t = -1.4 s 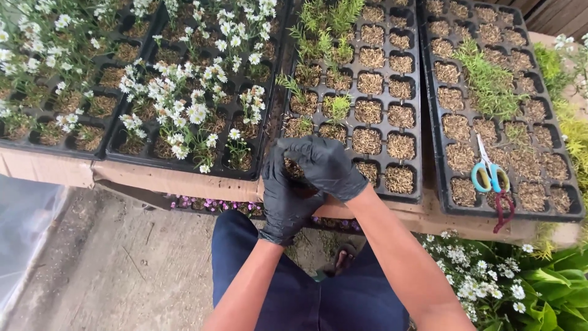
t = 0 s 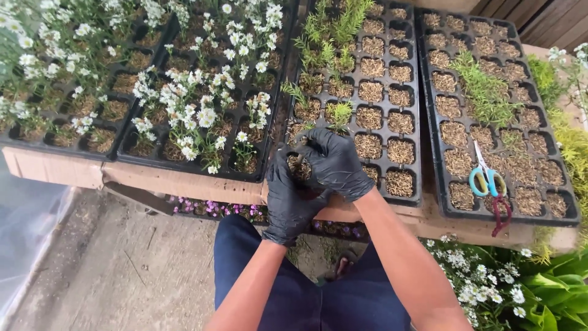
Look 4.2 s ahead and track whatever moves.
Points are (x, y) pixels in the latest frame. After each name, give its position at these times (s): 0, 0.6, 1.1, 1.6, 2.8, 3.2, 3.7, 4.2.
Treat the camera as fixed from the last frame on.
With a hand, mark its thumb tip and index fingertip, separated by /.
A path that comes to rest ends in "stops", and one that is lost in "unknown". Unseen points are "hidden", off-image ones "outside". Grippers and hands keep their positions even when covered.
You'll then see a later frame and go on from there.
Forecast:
small wooden stick: (300, 152) (305, 147) (367, 132) stops
small green plant cutting: hidden hidden hidden hidden (404, 114) (308, 162) (302, 167) hidden
left hand: (337, 189)/(284, 146) (338, 188)/(283, 143) (334, 186)/(282, 146) (333, 190)/(283, 150) (332, 189)/(281, 150) (330, 175)/(280, 147) (325, 173)/(277, 145) (326, 181)/(277, 148)
right hand: (292, 141)/(295, 132) (295, 138)/(300, 129) (368, 150)/(363, 140) (432, 131)/(428, 124) (427, 111)/(426, 116) (321, 159)/(325, 156) (310, 175)/(319, 158) (299, 159)/(307, 159)

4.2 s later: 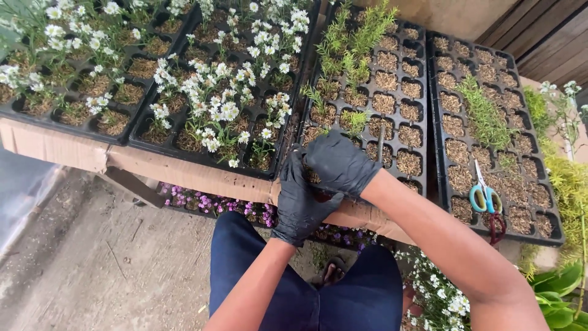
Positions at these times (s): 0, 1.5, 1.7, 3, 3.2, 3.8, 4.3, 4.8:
left hand: (339, 183)/(295, 147) (339, 192)/(299, 151) (338, 191)/(301, 151) (335, 187)/(310, 153) (334, 186)/(311, 153) (333, 185)/(314, 155) (332, 182)/(317, 155) (330, 181)/(319, 156)
right hand: (312, 160)/(319, 160) (329, 140)/(335, 158) (321, 138)/(332, 160) (324, 161)/(331, 164) (313, 163)/(324, 164) (320, 163)/(317, 160) (319, 166)/(314, 161) (329, 159)/(334, 159)

